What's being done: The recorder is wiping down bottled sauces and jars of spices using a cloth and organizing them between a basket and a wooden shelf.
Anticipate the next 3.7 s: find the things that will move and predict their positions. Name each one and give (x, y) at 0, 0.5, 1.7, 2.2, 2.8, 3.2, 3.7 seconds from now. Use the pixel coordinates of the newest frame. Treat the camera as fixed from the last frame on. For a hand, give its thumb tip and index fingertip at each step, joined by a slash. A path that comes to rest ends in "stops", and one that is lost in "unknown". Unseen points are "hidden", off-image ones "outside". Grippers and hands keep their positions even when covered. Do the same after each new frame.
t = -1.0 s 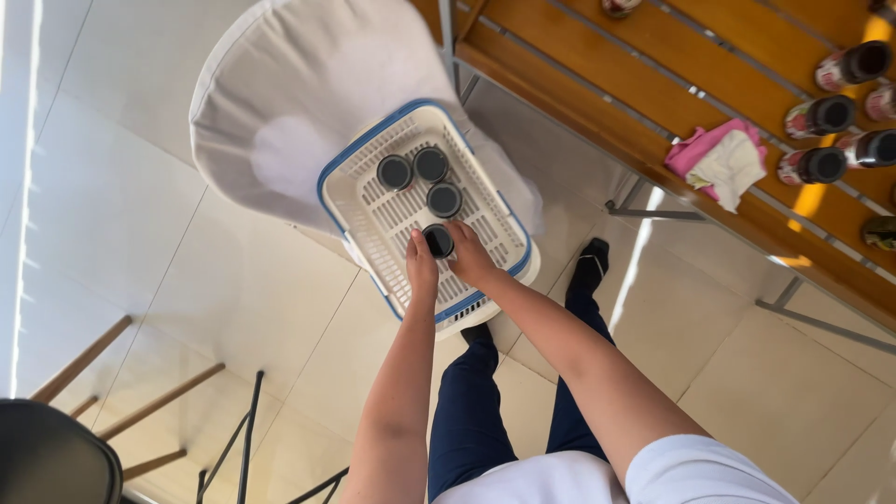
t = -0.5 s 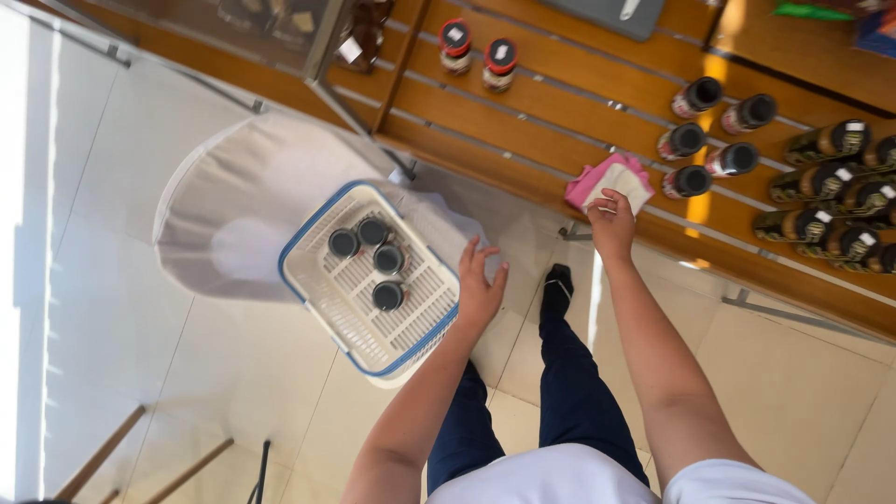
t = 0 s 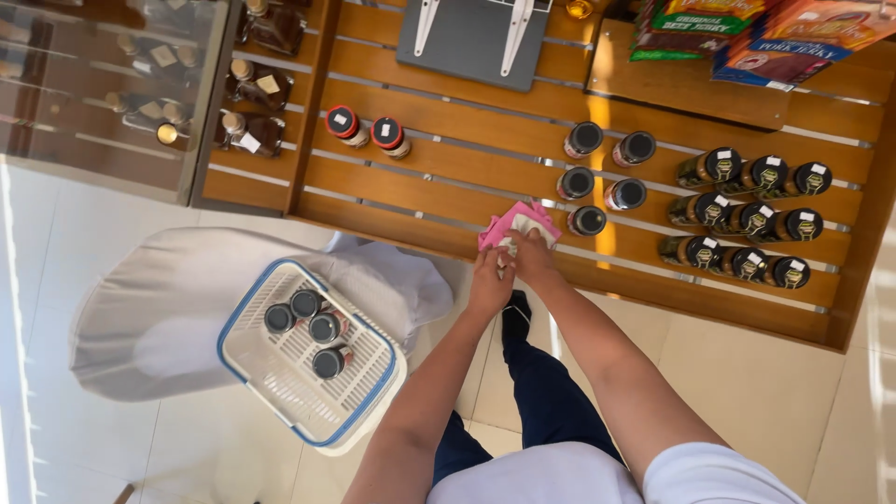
pink cloth: (507, 224) (530, 248) (455, 182) (474, 102) (519, 89) (531, 102) (518, 174)
white cloth: (529, 231) (575, 270) (595, 234) stops
left hand: (513, 263)/(506, 247) (514, 264)/(521, 248) (459, 212)/(456, 188) (482, 127)/(476, 99) (522, 112)/(526, 90) (527, 128)/(535, 112) (495, 198)/(509, 193)
right hand: (507, 263)/(505, 232) (569, 291)/(568, 275) (460, 213)/(460, 191) (482, 127)/(484, 105) (526, 111)/(544, 91) (532, 129)/(546, 103) (516, 196)/(527, 186)

